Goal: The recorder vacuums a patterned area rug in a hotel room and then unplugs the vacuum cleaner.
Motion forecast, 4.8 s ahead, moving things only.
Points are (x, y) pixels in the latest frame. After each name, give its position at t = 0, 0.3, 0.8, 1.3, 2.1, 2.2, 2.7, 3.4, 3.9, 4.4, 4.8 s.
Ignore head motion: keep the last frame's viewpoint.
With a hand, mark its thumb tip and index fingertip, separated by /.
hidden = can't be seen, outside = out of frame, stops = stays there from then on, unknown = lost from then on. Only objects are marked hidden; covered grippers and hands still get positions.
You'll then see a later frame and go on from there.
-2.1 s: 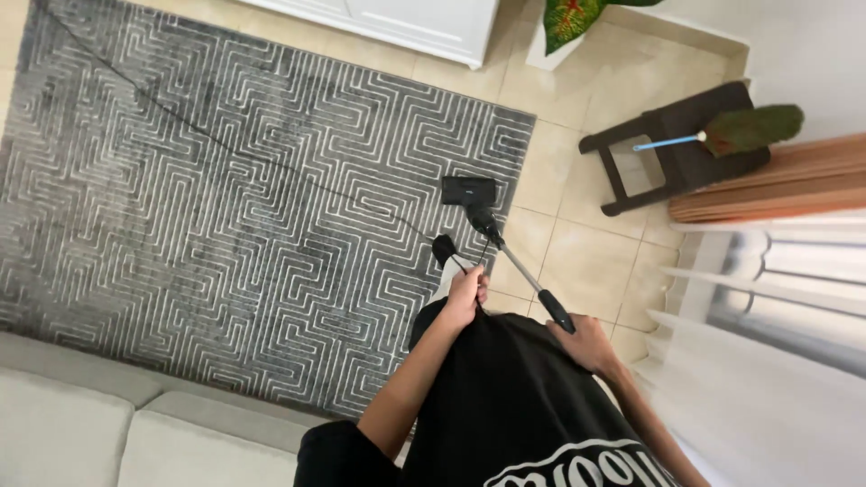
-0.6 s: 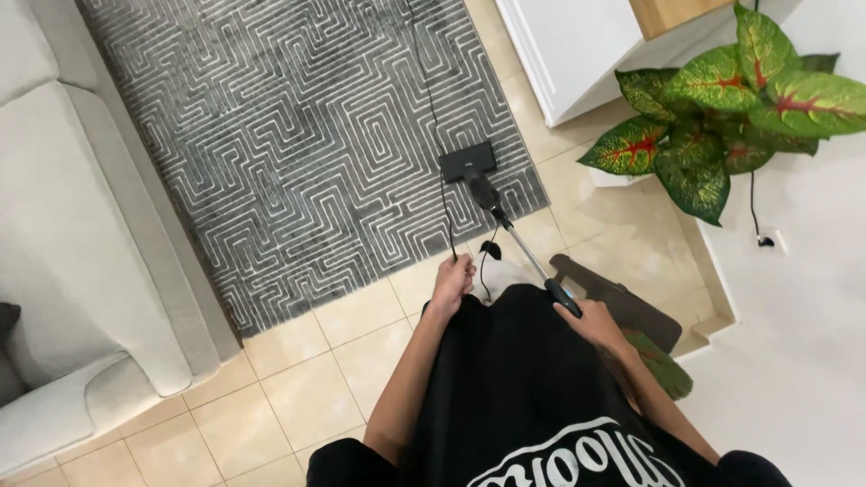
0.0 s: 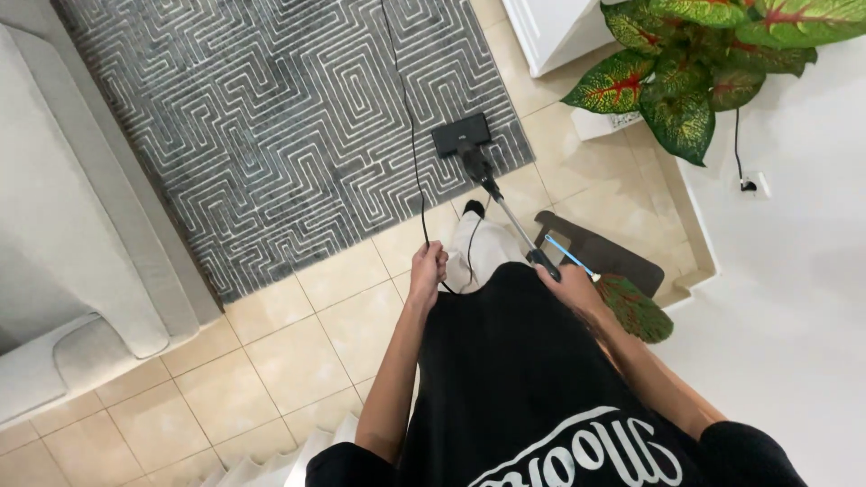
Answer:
black stick vacuum cleaner: (484, 177) (480, 174) (470, 143) (459, 82) outside outside outside (421, 3) outside outside outside
black power cord: (418, 189) (424, 179) (408, 155) (416, 111) outside outside outside outside (404, 18) outside outside
left hand: (438, 243)/(439, 252) (444, 237)/(446, 246) (429, 199)/(431, 209) (436, 149)/(436, 161) (352, 40)/(366, 84) (360, 28)/(365, 73) outside (374, 57)/(402, 80) (400, 67)/(430, 89) outside outside
right hand: (537, 268)/(555, 285) (525, 264)/(547, 280) (532, 221)/(547, 228) (519, 166)/(536, 175) (427, 43)/(452, 59) (416, 14)/(442, 29) (427, 41)/(450, 61) (476, 102)/(488, 110) (462, 84)/(482, 101) outside outside

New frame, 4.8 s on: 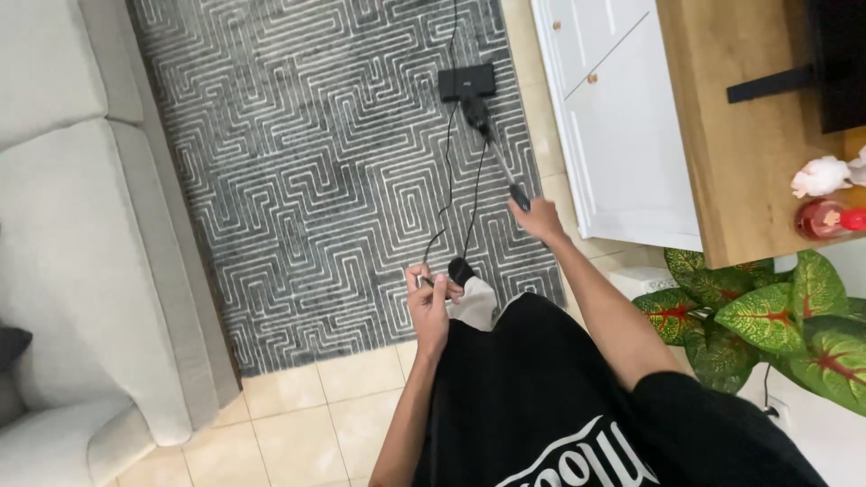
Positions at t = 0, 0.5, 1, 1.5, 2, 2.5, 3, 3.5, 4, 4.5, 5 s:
black stick vacuum cleaner: (479, 120) (497, 135) (486, 33) (489, 14) (492, 84) (487, 105) (484, 33) outside outside outside outside
black power cord: (440, 230) (441, 189) (486, 94) (473, 78) (458, 132) (457, 154) (444, 109) outside outside (382, 38) (404, 126)
left hand: (443, 276)/(457, 294) (470, 232)/(480, 239) (510, 137)/(519, 150) (505, 123)/(510, 133) (495, 183)/(493, 195) (492, 213)/(487, 228) (470, 164)/(468, 179) (489, 33)/(485, 50) outside (388, 104)/(393, 119) (391, 202)/(387, 218)
right hand: (509, 203)/(528, 213) (534, 240)/(548, 251) (502, 122)/(517, 142) (509, 96)/(531, 109) (522, 180)/(536, 189) (513, 195)/(527, 211) (502, 123)/(519, 139) (510, 19)/(524, 40) outside (513, 17)/(530, 41) (505, 70)/(524, 90)

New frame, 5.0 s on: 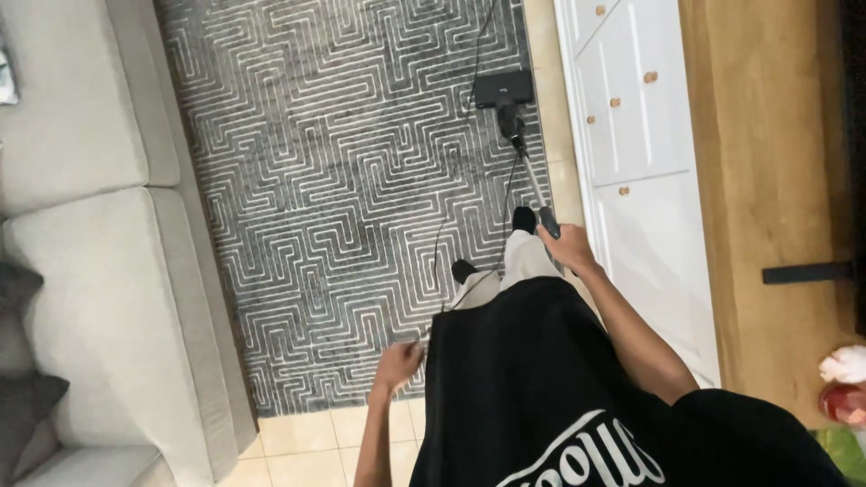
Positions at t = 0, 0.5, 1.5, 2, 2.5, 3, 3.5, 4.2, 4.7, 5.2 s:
black stick vacuum cleaner: (513, 130) (511, 165) (511, 170) (508, 167) (512, 155) (510, 100) (517, 26) outside outside outside
black power cord: (437, 264) (437, 261) (438, 270) (450, 276) (450, 276) (450, 191) (518, 14) outside outside outside
left hand: (421, 345)/(416, 356) (509, 328)/(494, 318) (494, 314)/(451, 324) (459, 319)/(467, 308) (460, 348)/(478, 356) (423, 251)/(419, 254) (538, 161)/(498, 134) outside/(510, 28) outside outside
right hand: (539, 227)/(555, 243) (532, 253)/(549, 263) (530, 254)/(547, 269) (527, 255)/(545, 268) (539, 248)/(553, 262) (538, 194)/(549, 208) (558, 133)/(572, 152) (552, 11)/(567, 30) (558, 86)/(573, 105) (555, 111)/(571, 133)

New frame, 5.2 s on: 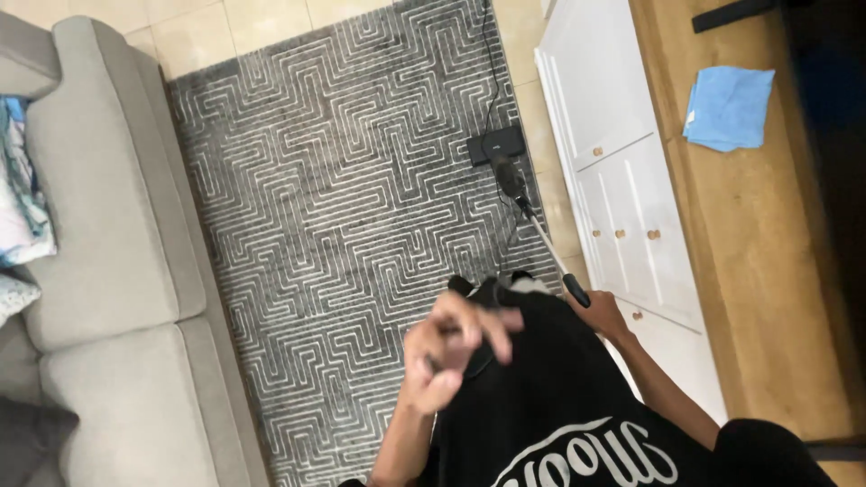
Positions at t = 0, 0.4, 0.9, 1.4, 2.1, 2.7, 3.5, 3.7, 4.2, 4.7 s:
black stick vacuum cleaner: (513, 185) (508, 168) (491, 87) (479, 16) (502, 66) (499, 41) outside outside (441, 6) (460, 105)
black power cord: (503, 254) (434, 214) (471, 88) (478, 31) (499, 46) (523, 6) outside outside outside (390, 73)
left hand: (457, 373)/(448, 364) (406, 319)/(391, 318) (459, 173)/(438, 186) (539, 98)/(501, 122) (594, 92)/(557, 110) (584, 78)/(560, 104) outside outside outside (446, 129)/(416, 145)
right hand: (566, 297)/(582, 312) (566, 286)/(580, 303) (534, 194)/(546, 206) (520, 90)/(540, 101) (566, 156)/(579, 168) (554, 133)/(567, 148) (495, 24)/(514, 41) (475, 31)/(492, 50) (496, 106)/(513, 122) (529, 210)/(548, 223)

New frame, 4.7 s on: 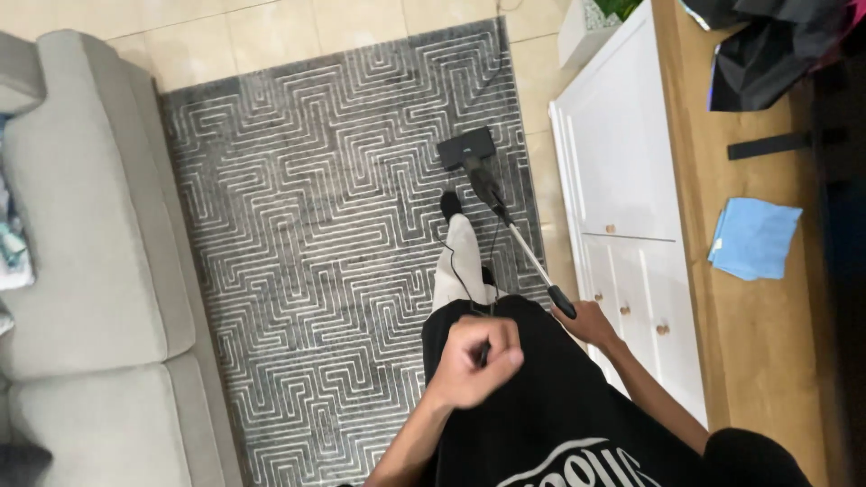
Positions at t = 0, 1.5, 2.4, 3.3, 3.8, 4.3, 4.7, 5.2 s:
black stick vacuum cleaner: (489, 192) (421, 40) (456, 185) (422, 142) (380, 56) (393, 123) (409, 190) (395, 166)
black power cord: (460, 273) (345, 59) (429, 251) (397, 241) (302, 133) (332, 182) (397, 262) (374, 259)
left hand: (520, 354)/(486, 363) (379, 128)/(352, 148) (488, 313)/(457, 326) (442, 318)/(418, 335) (357, 204)/(330, 220) (388, 247)/(363, 261) (457, 330)/(432, 343) (436, 315)/(414, 331)
right hand: (552, 311)/(570, 323) (456, 154)/(476, 171) (517, 296)/(531, 303) (453, 244)/(466, 256) (389, 142)/(409, 161) (424, 231)/(444, 243) (462, 291)/(479, 297) (447, 268)/(464, 280)

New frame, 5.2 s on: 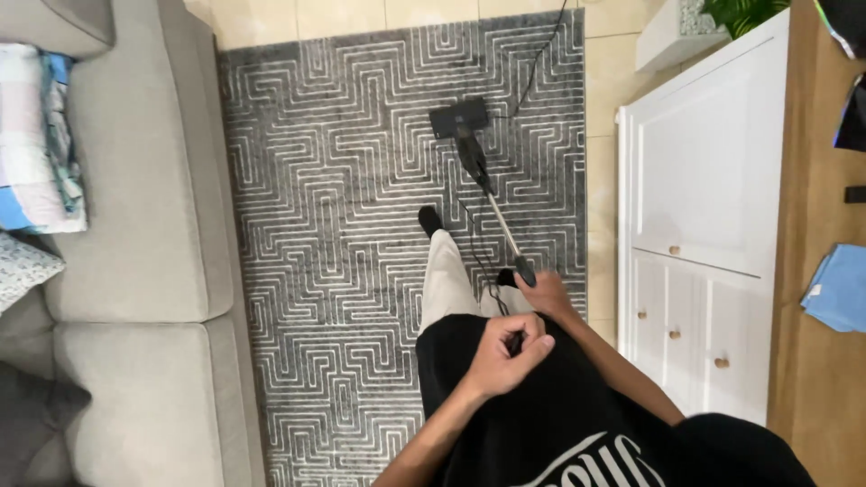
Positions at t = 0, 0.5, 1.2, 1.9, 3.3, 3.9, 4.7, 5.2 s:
black stick vacuum cleaner: (475, 161) (436, 58) (421, 79) (457, 188) (420, 88) (403, 97) (424, 228) (404, 182)
black power cord: (484, 271) (412, 127) (362, 121) (429, 273) (381, 185) (340, 169) (398, 331) (367, 266)
left hand: (549, 339)/(522, 352) (456, 208)/(430, 223) (418, 197)/(391, 211) (494, 348)/(464, 352) (434, 273)/(412, 284) (392, 237)/(371, 250) (446, 385)/(422, 394) (420, 327)/(400, 336)
right hand: (515, 273)/(529, 287) (453, 156)/(471, 176) (450, 191)/(468, 205) (510, 310)/(527, 314) (424, 188)/(443, 209) (422, 214)/(438, 226) (484, 349)/(495, 346) (453, 305)/(469, 311)

